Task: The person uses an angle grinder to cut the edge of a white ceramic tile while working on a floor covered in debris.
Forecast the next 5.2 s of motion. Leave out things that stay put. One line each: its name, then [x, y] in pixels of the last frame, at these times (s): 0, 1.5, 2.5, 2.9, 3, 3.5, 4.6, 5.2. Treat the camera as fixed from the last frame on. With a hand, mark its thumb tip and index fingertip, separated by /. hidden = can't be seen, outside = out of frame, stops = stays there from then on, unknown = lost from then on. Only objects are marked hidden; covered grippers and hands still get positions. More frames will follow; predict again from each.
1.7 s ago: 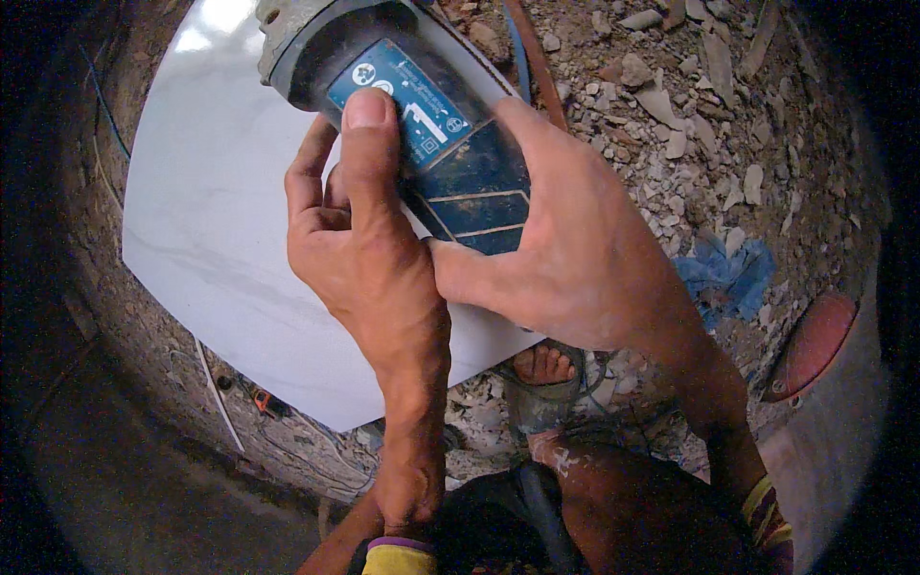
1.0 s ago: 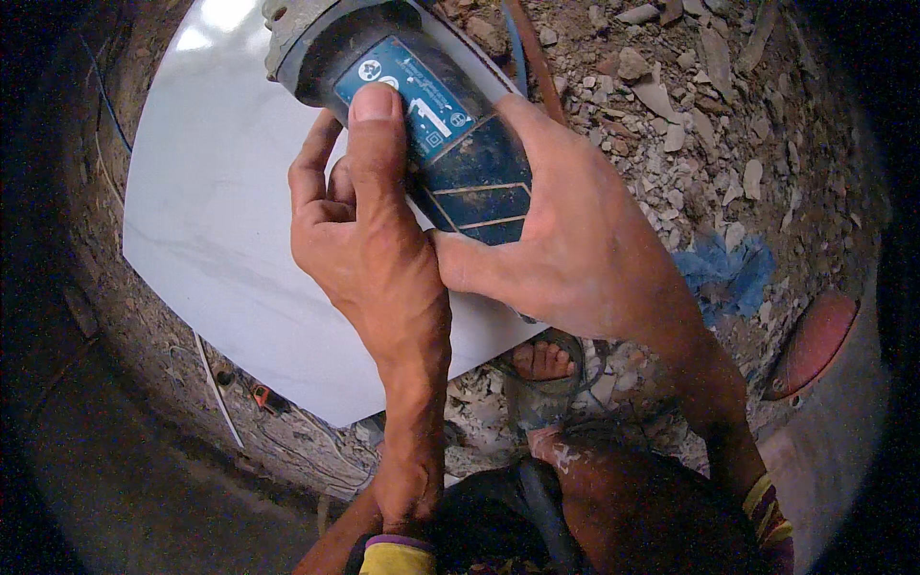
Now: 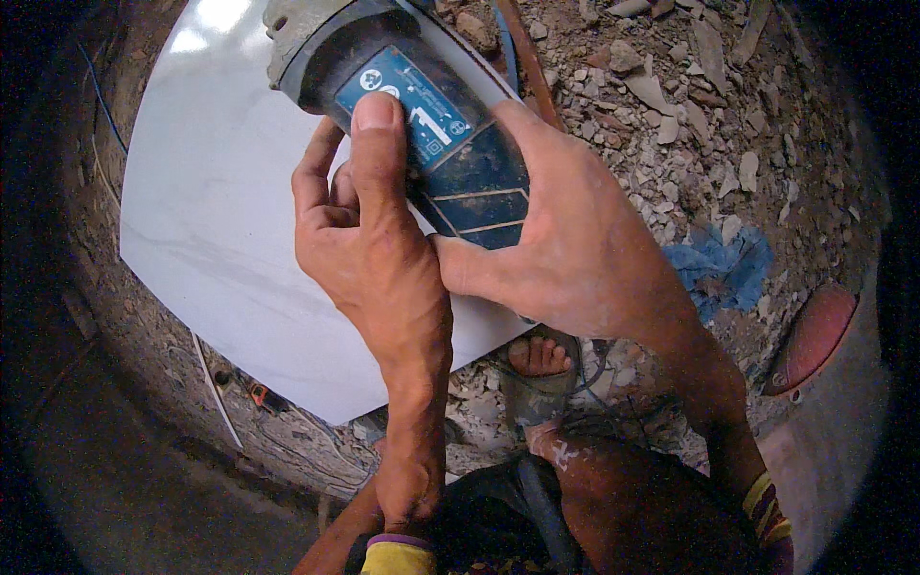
blue angle grinder: [394, 86] [421, 112] [445, 130] [453, 136] [452, 135] [467, 143] [483, 173] [488, 179]
right hand: [443, 244]/[464, 152] [466, 261]/[488, 166] [488, 274]/[503, 174] [499, 281]/[510, 189] [499, 282]/[510, 190] [506, 288]/[518, 194] [526, 298]/[537, 207] [524, 311]/[542, 212]

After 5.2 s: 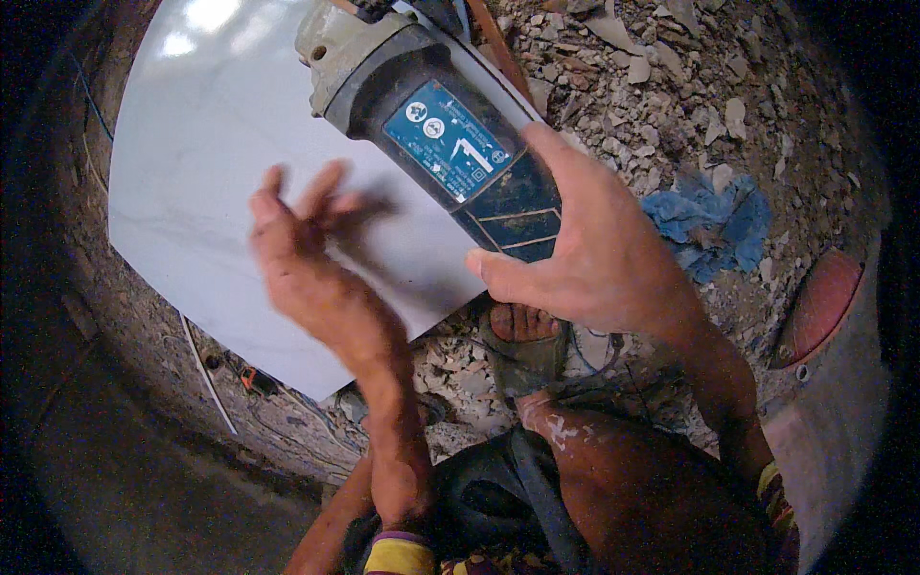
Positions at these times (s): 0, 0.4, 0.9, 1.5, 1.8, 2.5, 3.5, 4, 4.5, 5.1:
blue angle grinder: [433, 119] [440, 126] [449, 135] [461, 144] [456, 149] [472, 161] [489, 179] [495, 187] [503, 195] [514, 202]
left hand: [259, 202]/[283, 179] [181, 305]/[185, 326] [189, 295]/[206, 305] [187, 297]/[206, 307] [187, 297]/[206, 308] [189, 293]/[205, 308] [190, 293]/[201, 308] [188, 294]/[200, 313] [187, 293]/[200, 314] [183, 293]/[208, 309]
right hand: [482, 260]/[499, 153] [492, 263]/[506, 164] [498, 276]/[510, 175] [501, 287]/[517, 190] [504, 285]/[522, 189] [512, 292]/[528, 193] [522, 306]/[551, 208] [528, 312]/[552, 210] [531, 322]/[556, 220] [540, 323]/[565, 223]

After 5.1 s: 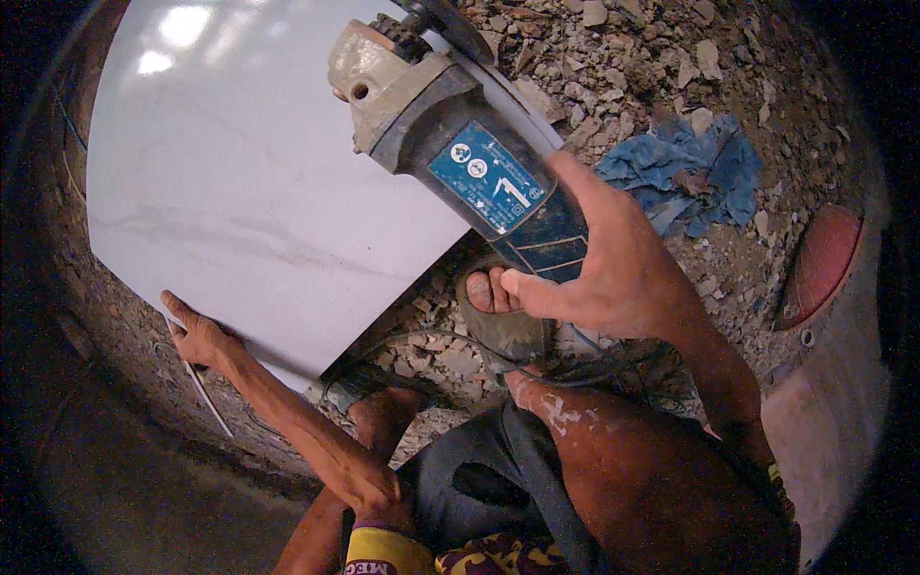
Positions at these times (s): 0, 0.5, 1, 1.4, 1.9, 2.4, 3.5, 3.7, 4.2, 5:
blue angle grinder: [471, 154] [475, 160] [480, 165] [484, 174] [492, 178] [496, 187] [507, 199] [510, 198] [514, 204] [522, 213]
right hand: [513, 281]/[531, 172] [517, 281]/[537, 189] [520, 287]/[534, 200] [525, 293]/[536, 209] [530, 296]/[544, 218] [533, 304]/[547, 224] [545, 312]/[557, 233] [546, 312]/[559, 237] [550, 313]/[563, 238] [554, 327]/[568, 242]

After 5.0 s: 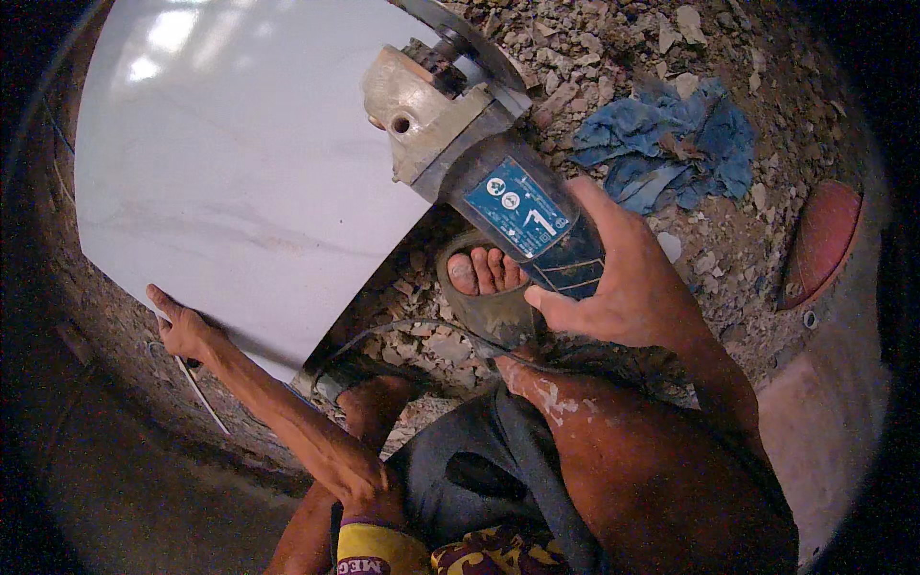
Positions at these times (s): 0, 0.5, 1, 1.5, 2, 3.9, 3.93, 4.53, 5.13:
blue angle grinder: [497, 183] [508, 192] [516, 200] [526, 210] [536, 228] [512, 199] [514, 199] [518, 201] [523, 204]
right hand: [536, 301]/[549, 211] [543, 313]/[555, 209] [552, 318]/[566, 213] [559, 318]/[570, 231] [565, 332]/[579, 243] [549, 314]/[562, 220] [549, 315]/[561, 221] [553, 309]/[561, 226] [556, 313]/[566, 220]

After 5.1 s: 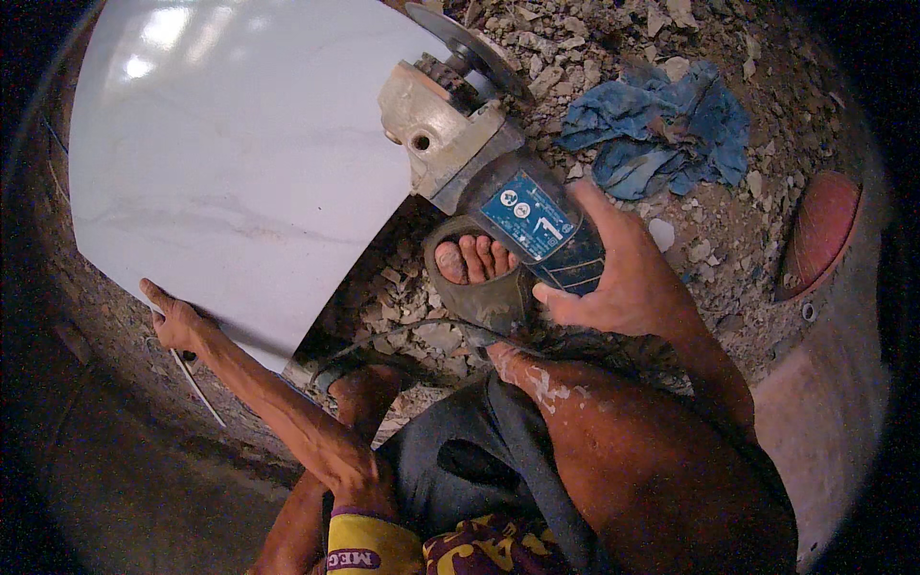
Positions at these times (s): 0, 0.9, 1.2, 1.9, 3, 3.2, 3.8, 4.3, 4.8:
blue angle grinder: [509, 190] [515, 206] [455, 162] [396, 100] [423, 123] [424, 128] [439, 142] [452, 149] [463, 154]
right hand: [543, 300]/[553, 205] [548, 304]/[561, 211] [514, 265]/[518, 178] [452, 217]/[461, 127] [482, 237]/[488, 152] [482, 243]/[487, 158] [493, 254]/[500, 167] [501, 260]/[510, 175] [509, 264]/[516, 176]

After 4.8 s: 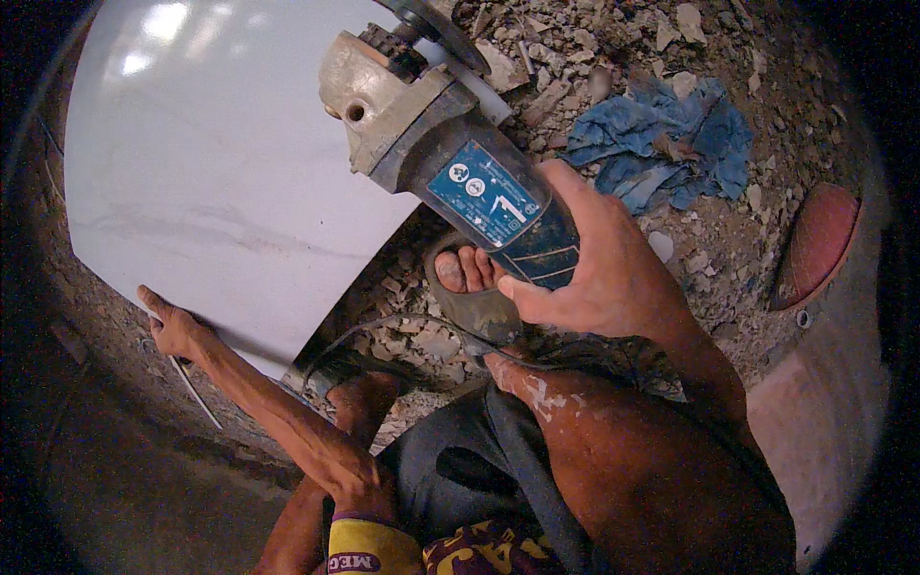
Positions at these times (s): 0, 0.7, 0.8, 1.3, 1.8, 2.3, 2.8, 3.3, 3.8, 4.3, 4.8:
blue angle grinder: [467, 170] [478, 180] [479, 181] [484, 188] [493, 194] [501, 199] [509, 209] [553, 231] [609, 154] [593, 38] [626, 0]
left hand: [144, 282]/[171, 303] [141, 284]/[168, 311] [143, 282]/[172, 312] [141, 286]/[174, 302] [141, 282]/[171, 304] [139, 285]/[172, 306] [142, 284]/[170, 304] [148, 280]/[170, 309] [123, 251]/[127, 247] [615, 114]/[585, 80] [570, 76]/[549, 42]
right hand: [511, 281]/[520, 193] [521, 288]/[530, 201] [523, 292]/[531, 202] [526, 301]/[533, 213] [533, 302]/[545, 202] [536, 310]/[550, 208] [542, 307]/[556, 219] [572, 335]/[599, 243] [593, 288]/[633, 179] [557, 224]/[595, 107] [583, 130]/[642, 69]

